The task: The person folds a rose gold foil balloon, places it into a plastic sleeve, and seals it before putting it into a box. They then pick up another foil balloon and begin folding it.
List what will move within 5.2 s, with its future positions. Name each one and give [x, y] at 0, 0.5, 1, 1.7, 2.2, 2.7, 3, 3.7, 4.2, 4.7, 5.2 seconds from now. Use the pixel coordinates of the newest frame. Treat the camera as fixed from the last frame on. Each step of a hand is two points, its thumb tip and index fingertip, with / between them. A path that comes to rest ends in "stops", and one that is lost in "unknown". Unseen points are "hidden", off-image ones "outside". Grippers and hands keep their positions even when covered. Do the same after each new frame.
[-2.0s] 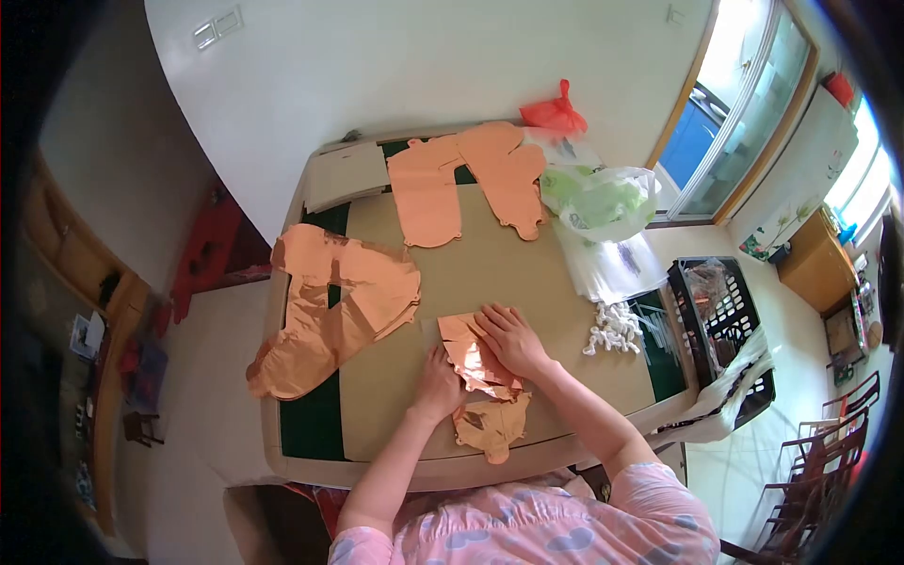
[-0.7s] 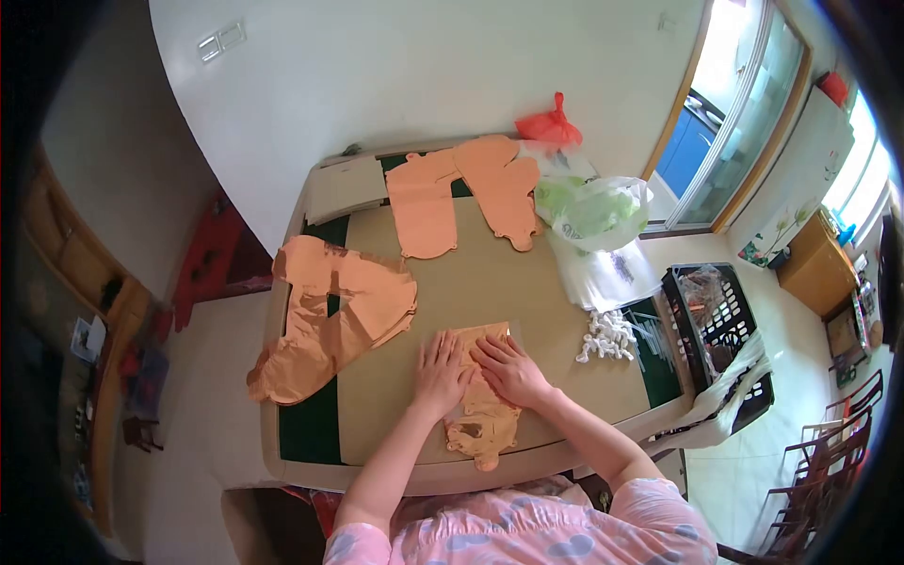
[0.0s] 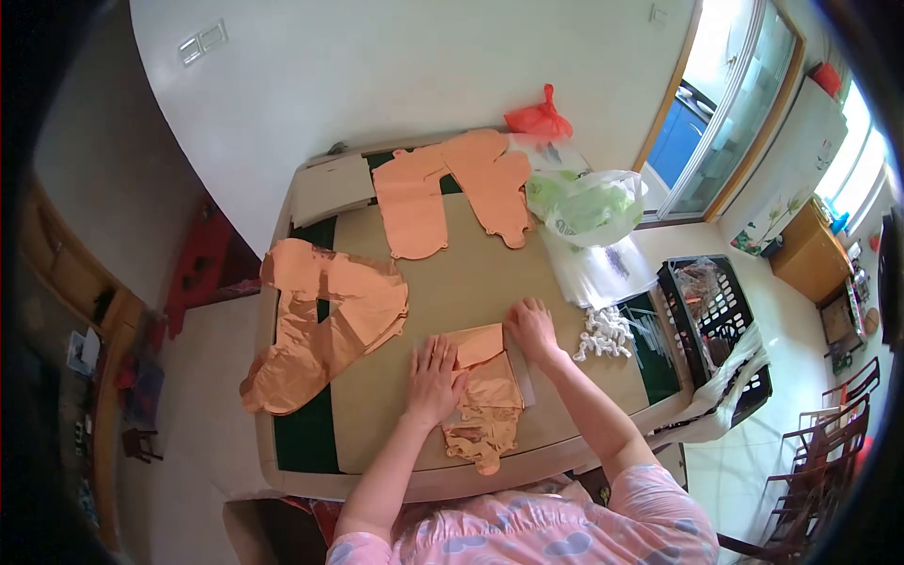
rose gold foil balloon: [484, 391] [484, 391] [485, 393] [482, 381] [479, 383] [472, 345] [472, 346] [465, 341] stops
grey cardboard sheet: [521, 379] [524, 395] [517, 368] [519, 358] [568, 413] [485, 421] stops
left hand: [465, 374]/[451, 345] [461, 372]/[451, 344] [462, 373]/[451, 346] [458, 363]/[444, 337] [452, 366]/[443, 340] [454, 367]/[442, 339] [445, 361]/[440, 335] [478, 378]/[477, 366] [471, 301]/[452, 308] [455, 373]/[451, 370] [446, 363]/[443, 362]
right hand: [509, 322]/[513, 315] [500, 352]/[507, 342] [523, 404]/[524, 399] [509, 323]/[514, 316] [598, 365]/[596, 361] [511, 381]/[511, 362] [478, 420]/[470, 394] [482, 419]/[475, 393] [483, 419]/[475, 394] [484, 419]/[476, 393] [477, 425]/[472, 394]

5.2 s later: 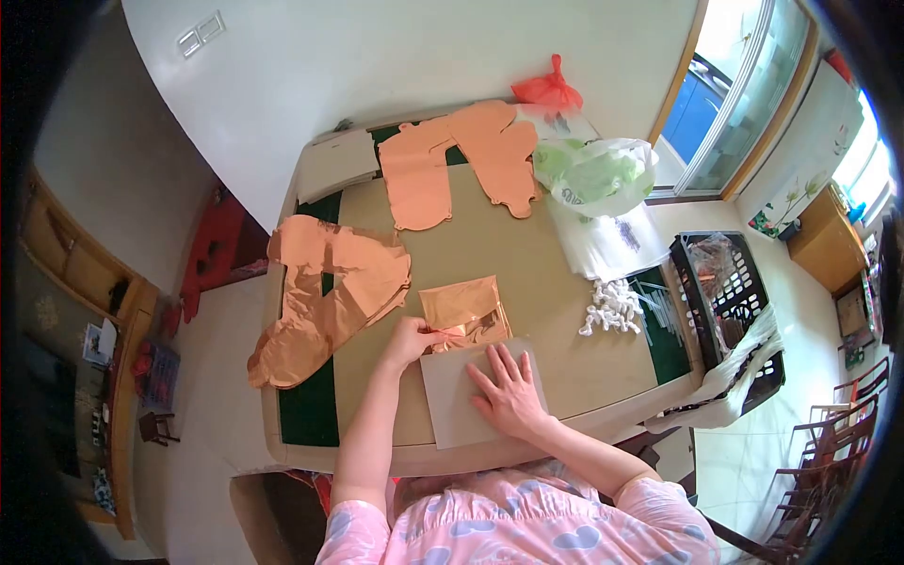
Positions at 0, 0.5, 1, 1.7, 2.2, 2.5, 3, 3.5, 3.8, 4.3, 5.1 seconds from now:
rose gold foil balloon: [465, 312] [479, 345] [481, 366] [468, 317] [480, 375] [481, 377] [466, 385] stops
grey cardboard sheet: [480, 394] [478, 395] [476, 408] [475, 394] [475, 421] [480, 430] stops
left hand: [448, 334]/[446, 334] [446, 367]/[448, 354] [441, 367]/[446, 359] [437, 346]/[433, 343] [445, 379]/[450, 372] [444, 378]/[450, 371] [424, 379]/[424, 357] [462, 368]/[453, 346] [444, 349]/[434, 346] [436, 356]/[431, 343] [434, 350]/[428, 359]
right hand: [477, 399]/[472, 366] [475, 398]/[473, 365] [476, 398]/[473, 368] [487, 397]/[477, 367] [487, 403]/[479, 378] [530, 350]/[520, 333] [475, 370]/[466, 345] [479, 377]/[470, 353] stops

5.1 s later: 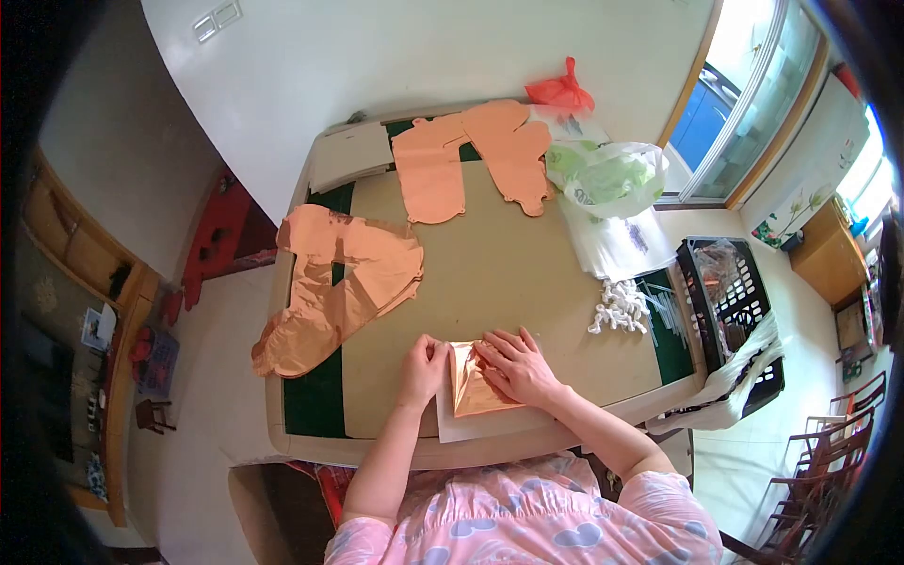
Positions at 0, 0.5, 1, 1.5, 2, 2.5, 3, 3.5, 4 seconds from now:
rose gold foil balloon: [480, 377] [483, 375] [489, 374] [493, 367] [492, 366] [500, 359] [494, 362] [484, 363] [483, 364]
grey cardboard sheet: [489, 424] [499, 417] [498, 416] [501, 411] [501, 411] [508, 405] [496, 407] stops
left hand: [446, 343]/[439, 351] [443, 343]/[436, 328] [447, 343]/[435, 324] [449, 346]/[433, 326] [456, 341]/[440, 314] [490, 361]/[480, 328] [483, 360]/[474, 325] [473, 353]/[463, 316] [484, 371]/[472, 335]
right hand: [489, 372]/[479, 344] [494, 357]/[483, 337] [468, 335]/[472, 333] [497, 324]/[497, 323] [500, 330]/[498, 324] [529, 319]/[534, 314] [493, 344]/[491, 317] [491, 365]/[496, 331] [489, 361]/[489, 330]

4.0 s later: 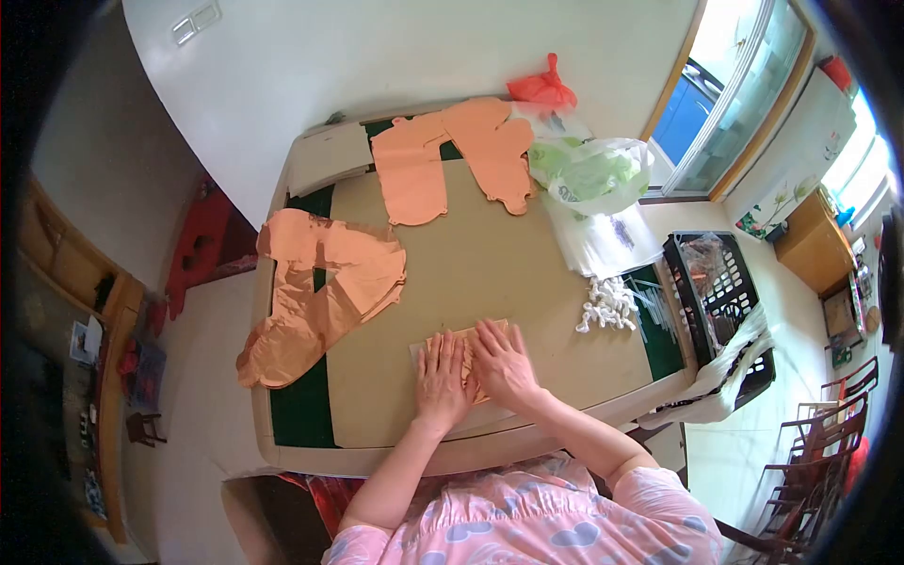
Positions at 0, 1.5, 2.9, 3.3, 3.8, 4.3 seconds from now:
rose gold foil balloon: [470, 367] [478, 363] [480, 368] [483, 370] [490, 366] hidden
grey cardboard sheet: [483, 414] [483, 414] [484, 307] [479, 319] [444, 344] [449, 387]
left hand: [472, 374]/[459, 339] [461, 380]/[435, 340] [462, 383]/[437, 344] [465, 385]/[442, 342] [460, 403]/[446, 364] [442, 335]/[438, 313]
right hand: [477, 364]/[476, 333] [547, 398]/[544, 374] [537, 290]/[535, 281] [534, 313]/[530, 301] [489, 357]/[480, 331] unknown

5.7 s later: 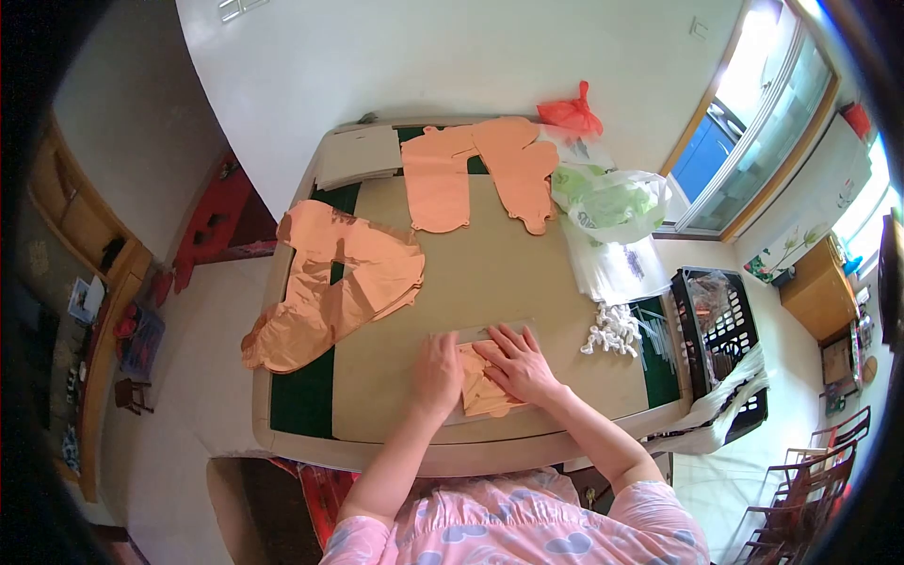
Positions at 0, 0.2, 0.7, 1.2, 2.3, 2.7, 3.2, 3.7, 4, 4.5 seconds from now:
rose gold foil balloon: [484, 379] [487, 379] [487, 375] [487, 375] [491, 375] [492, 374] [489, 374] [496, 378] [498, 374] [504, 373]
left hand: [458, 351]/[451, 329] [482, 381]/[471, 349] [483, 386]/[459, 346] [455, 354]/[447, 336] [492, 389]/[473, 345] [493, 391]/[470, 346] [481, 390]/[459, 346] [488, 383]/[479, 347] [500, 387]/[488, 345] [502, 398]/[505, 357]
right hand: [489, 370]/[479, 343] [490, 369]/[481, 343] [506, 366]/[504, 337] [505, 365]/[503, 337] [504, 368]/[497, 342] [509, 365]/[519, 330] [511, 364]/[522, 330] unknown

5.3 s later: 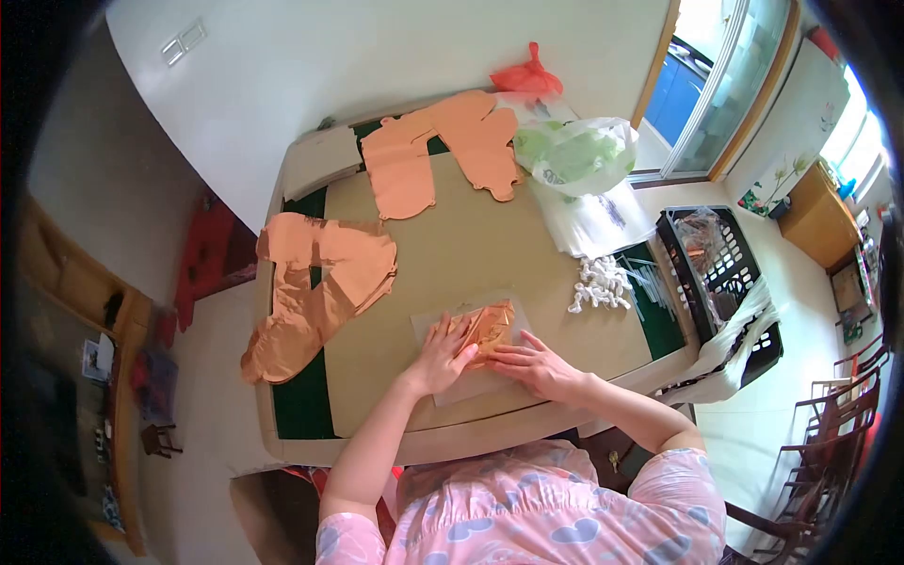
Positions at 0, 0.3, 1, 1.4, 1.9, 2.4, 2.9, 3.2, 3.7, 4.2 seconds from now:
rose gold foil balloon: [482, 333] [478, 328] [485, 333] [481, 330] [484, 330] [493, 342] [488, 346] [470, 352] [477, 348] [476, 343]
left hand: [474, 346]/[469, 314] [464, 336]/[467, 312] [477, 354]/[478, 328] [476, 354]/[469, 321] [482, 361]/[487, 324] [497, 386]/[489, 329] [496, 388]/[483, 329] [464, 361]/[443, 323] [477, 354]/[466, 320] [482, 360]/[470, 322]
right hand: [523, 383]/[494, 367] [501, 359]/[485, 338] [557, 318]/[557, 309] [492, 356]/[487, 332] [491, 370]/[486, 353] [545, 331]/[532, 318] [496, 306]/[496, 294] [478, 339]/[474, 312] [477, 342]/[477, 309] [490, 336]/[486, 301]

